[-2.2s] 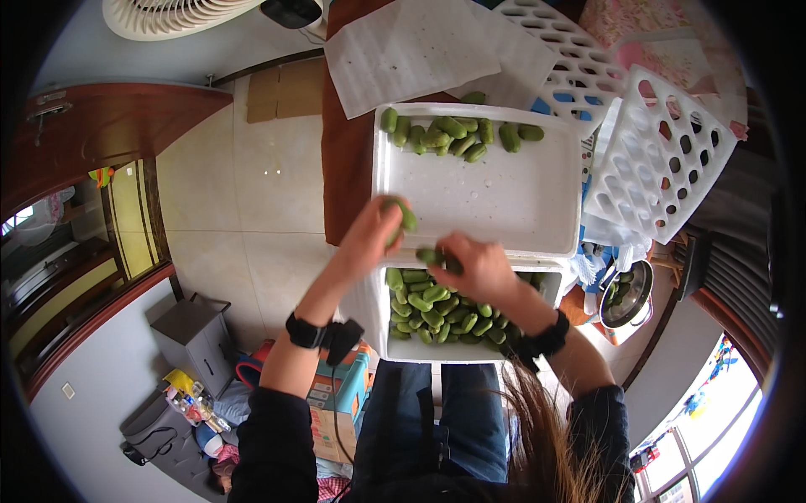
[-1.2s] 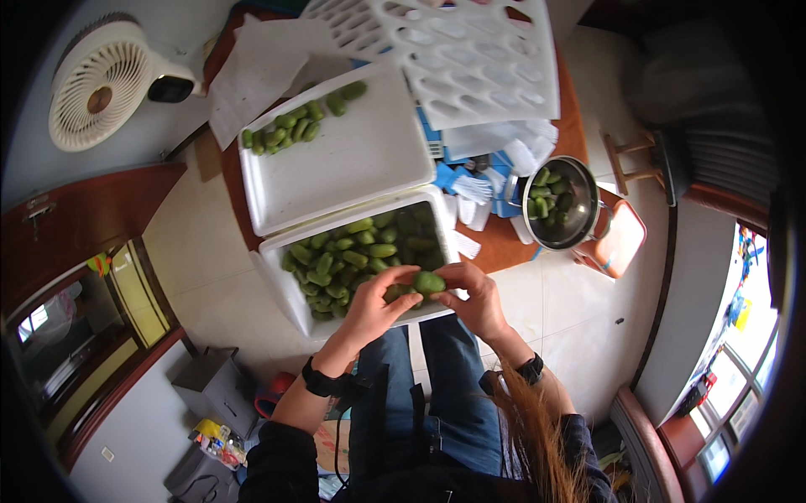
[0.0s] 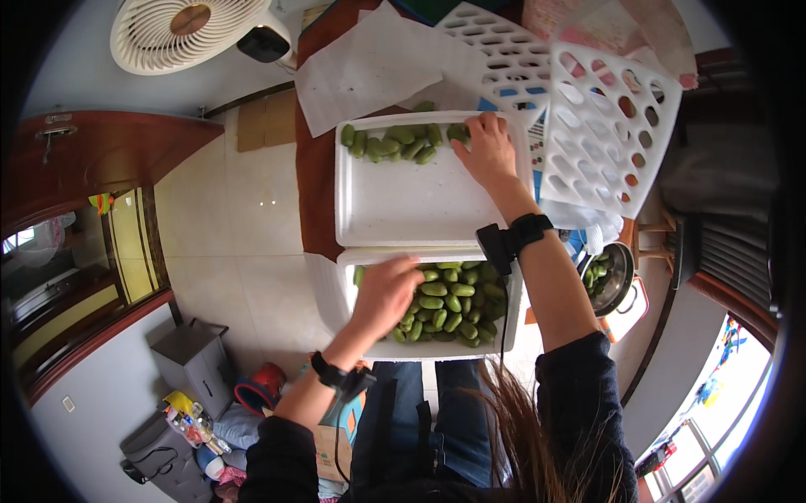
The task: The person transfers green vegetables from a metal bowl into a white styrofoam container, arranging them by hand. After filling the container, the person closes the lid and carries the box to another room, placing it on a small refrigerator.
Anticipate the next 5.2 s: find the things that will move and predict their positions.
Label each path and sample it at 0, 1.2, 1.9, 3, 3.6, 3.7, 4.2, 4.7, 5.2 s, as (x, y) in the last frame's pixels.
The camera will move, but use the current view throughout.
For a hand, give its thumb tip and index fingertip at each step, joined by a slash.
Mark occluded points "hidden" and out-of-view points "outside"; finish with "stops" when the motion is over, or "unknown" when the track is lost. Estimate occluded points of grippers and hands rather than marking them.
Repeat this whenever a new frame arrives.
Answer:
pair of green fruits: (460, 133) (479, 178) (472, 176) hidden hidden hidden hidden hidden hidden
bunch of green fruits: (401, 142) (401, 142) (401, 142) (401, 142) (399, 147) (401, 149) (410, 172) (467, 198) hidden
left hand: (409, 282)/(415, 271) (414, 105)/(411, 101) (432, 97)/(426, 89) (410, 312)/(406, 298) (395, 165)/(389, 138) (392, 171)/(391, 145) (358, 175)/(356, 164) (387, 314)/(395, 302) (412, 169)/(407, 152)
right hand: (458, 146)/(467, 125) (483, 160)/(469, 159) (480, 155)/(463, 160) (500, 266)/(503, 241) (403, 167)/(411, 135) (402, 170)/(409, 139) (412, 180)/(407, 163) (455, 202)/(460, 187) (447, 327)/(442, 306)

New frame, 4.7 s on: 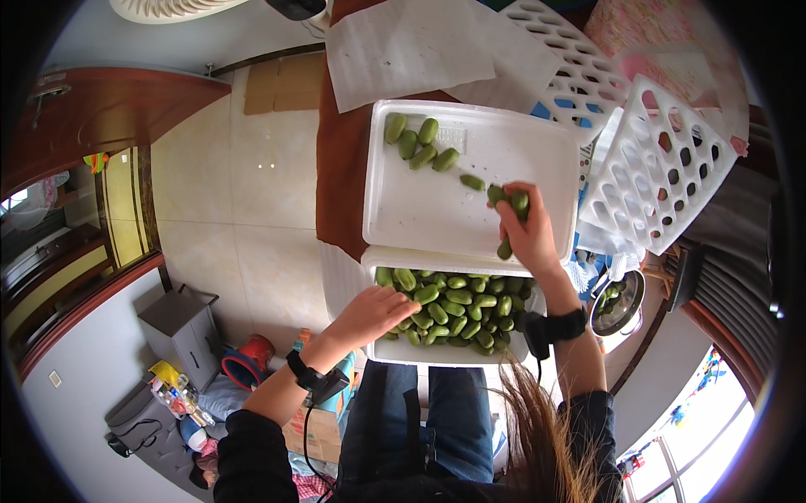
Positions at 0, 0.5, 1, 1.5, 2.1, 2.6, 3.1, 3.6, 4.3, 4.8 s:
ribbed white foam sheet: (341, 279) (341, 279) (341, 279) (341, 279) (341, 279) (341, 279) (341, 279) (341, 279) (442, 301) (451, 299)
handful of green fruits: (412, 136) (412, 136) (412, 136) (424, 136) (423, 129) (514, 260) hidden hidden hidden hidden
left hand: (406, 316)/(417, 305) (451, 164)/(449, 145) (413, 284)/(418, 263) (409, 157)/(416, 127) (404, 161)/(411, 144) (417, 163)/(412, 142) (406, 327)/(400, 309) (346, 312)/(352, 308) (432, 331)/(435, 317) (404, 313)/(410, 292)
right hand: (496, 210)/(502, 193) (465, 334)/(465, 314) (488, 141)/(492, 126) (459, 137)/(452, 131) (423, 154)/(421, 131) (518, 252)/(517, 237) (519, 293)/(523, 276) (533, 342)/(537, 327) (552, 355)/(560, 340) (504, 314)/(525, 286)

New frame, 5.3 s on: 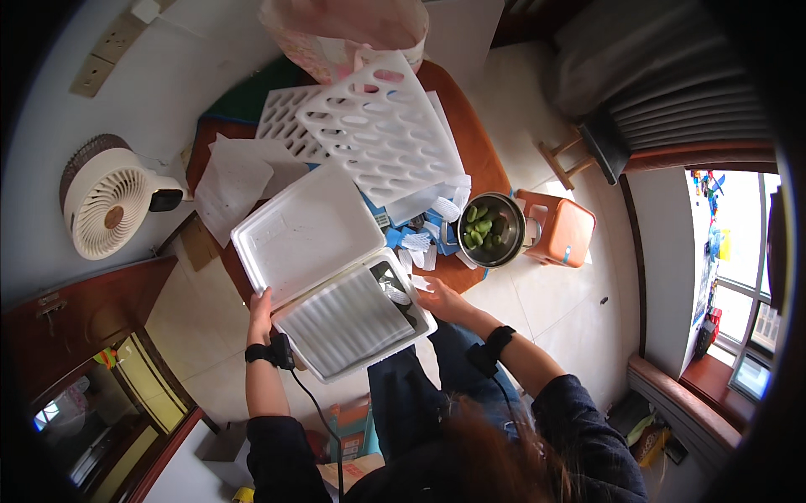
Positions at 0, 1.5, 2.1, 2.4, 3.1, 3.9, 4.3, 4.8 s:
white styrofoam lid: (307, 234) (349, 333) stops
white perforated foam tray: (380, 130) (376, 167) (393, 210) (269, 181) (278, 187) stops
white perforated foam tray: (292, 123) (341, 167) (340, 171) (264, 181) hidden hidden hidden hidden
small green oval fruit: hidden (271, 259) (288, 249) (255, 278) (381, 380) hidden hidden hidden
left hand: (268, 287)/(271, 287) (282, 317)/(269, 305) (291, 249)/(285, 244) (263, 280)/(266, 276) (361, 372)/(379, 367) (310, 383)/(317, 383) (302, 354)/(309, 359) (311, 354)/(312, 350)
right hand: (418, 303)/(423, 281) (398, 255)/(397, 216) (367, 239)/(365, 206) (276, 212)/(282, 166) (384, 376)/(377, 358) (472, 263)/(467, 266) (410, 297)/(411, 289) (407, 305)/(401, 288)

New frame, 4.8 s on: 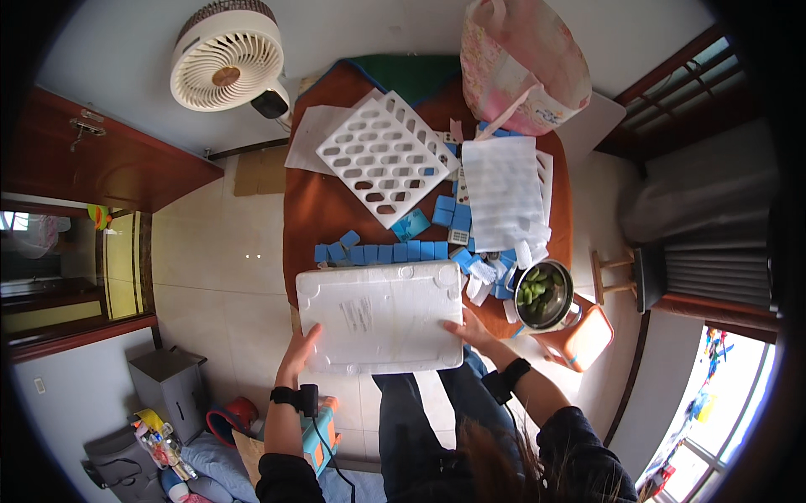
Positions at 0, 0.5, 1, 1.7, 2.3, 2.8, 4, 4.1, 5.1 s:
white styrofoam box: (380, 319) (343, 394) (235, 444) (190, 387) (326, 356) (359, 325) (349, 324) stops
white styrofoam lid: (380, 317) (334, 401) (229, 475) (167, 409) (296, 370) (346, 334) (314, 321) stops
cluster of blue mahjong tiles: hidden hidden (226, 380) (199, 318) (338, 286) (356, 274) (356, 288) (353, 288) hidden
left hand: (319, 325)/(317, 323) (297, 407)/(298, 394) (274, 483)/(250, 456) (218, 429)/(203, 402) (292, 368)/(301, 344) (307, 337)/(298, 306) (364, 319)/(350, 313) (364, 320)/(350, 314) (327, 279)/(320, 266)
right hand: (442, 324)/(439, 309) (429, 382)/(424, 359) (341, 428)/(321, 378) (293, 389)/(292, 348) (417, 380)/(426, 352) (438, 356)/(435, 333) (333, 292)/(360, 287) (335, 295)/(360, 287) (437, 241)/(434, 221)

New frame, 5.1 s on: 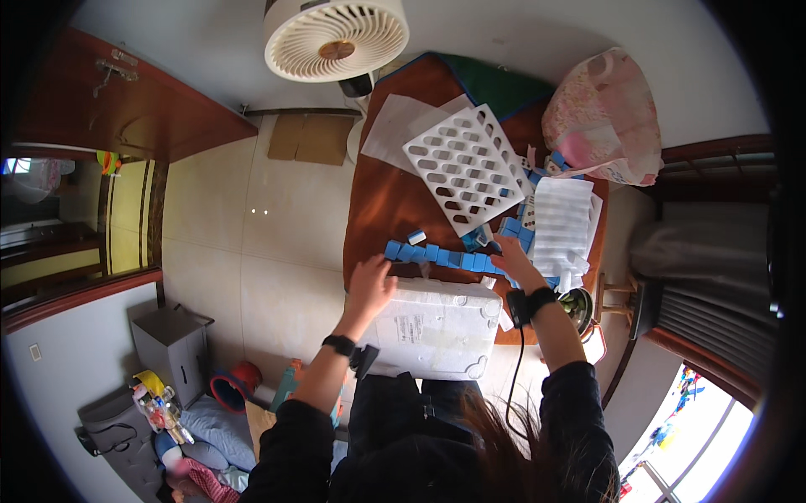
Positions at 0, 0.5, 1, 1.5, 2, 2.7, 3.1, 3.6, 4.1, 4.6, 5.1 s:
white styrofoam box: (426, 328) (429, 318) (395, 358) (197, 380) (122, 325) (65, 231) (54, 207) (44, 236) (46, 284) (59, 348) (79, 412)
white styrofoam lid: (426, 333) (437, 324) (390, 386) (166, 413) (95, 341) (50, 238) (43, 213) (35, 240) (37, 288) (50, 353) (73, 417)
left hand: (394, 280)/(385, 265) (364, 312)/(363, 306) (322, 351)/(324, 343) (207, 387)/(217, 375) (147, 344)/(160, 338) (77, 259)/(87, 256) (62, 226)/(73, 229) (57, 255)/(63, 254) (59, 298)/(68, 298) (71, 350)/(78, 352) (91, 418)/(96, 418)
right hand: (491, 256)/(493, 237) (480, 325)/(478, 308) (474, 336)/(465, 306) (258, 301)/(257, 276) (151, 262)/(161, 252) (87, 180)/(99, 179) (73, 165)/(80, 166) (53, 207)/(58, 207) (50, 261)/(55, 261) (64, 338)/(69, 339) (77, 392)/(81, 391)

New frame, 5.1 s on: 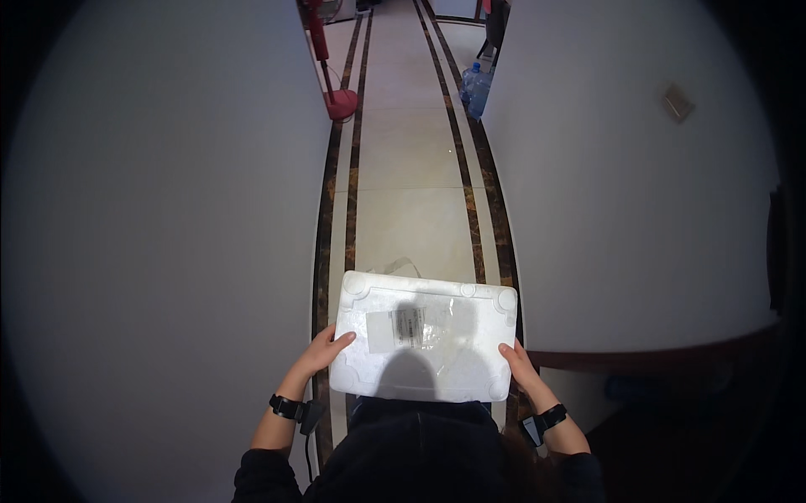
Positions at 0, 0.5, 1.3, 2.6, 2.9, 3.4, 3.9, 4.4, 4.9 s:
white styrofoam box: (424, 337) (443, 152) (414, 53) (426, 7) (436, 1) outside outside (520, 9) (554, 21)
white styrofoam lid: (424, 337) (443, 152) (414, 53) (426, 7) (436, 1) outside outside (520, 9) (554, 21)
left hand: (353, 337)/(353, 327) (391, 152)/(385, 161) (384, 46)/(383, 52) (408, 1)/(406, 5) outside outside outside (516, 2)/(517, 6) (549, 12)/(550, 17)
right hand: (498, 346)/(495, 335) (497, 148)/(493, 153) (450, 57)/(452, 62) (448, 10)/(449, 14) (454, 4)/(456, 8) (472, 2)/(475, 6) (496, 3)/(499, 6) (522, 13)/(525, 17) (559, 28)/(561, 32)

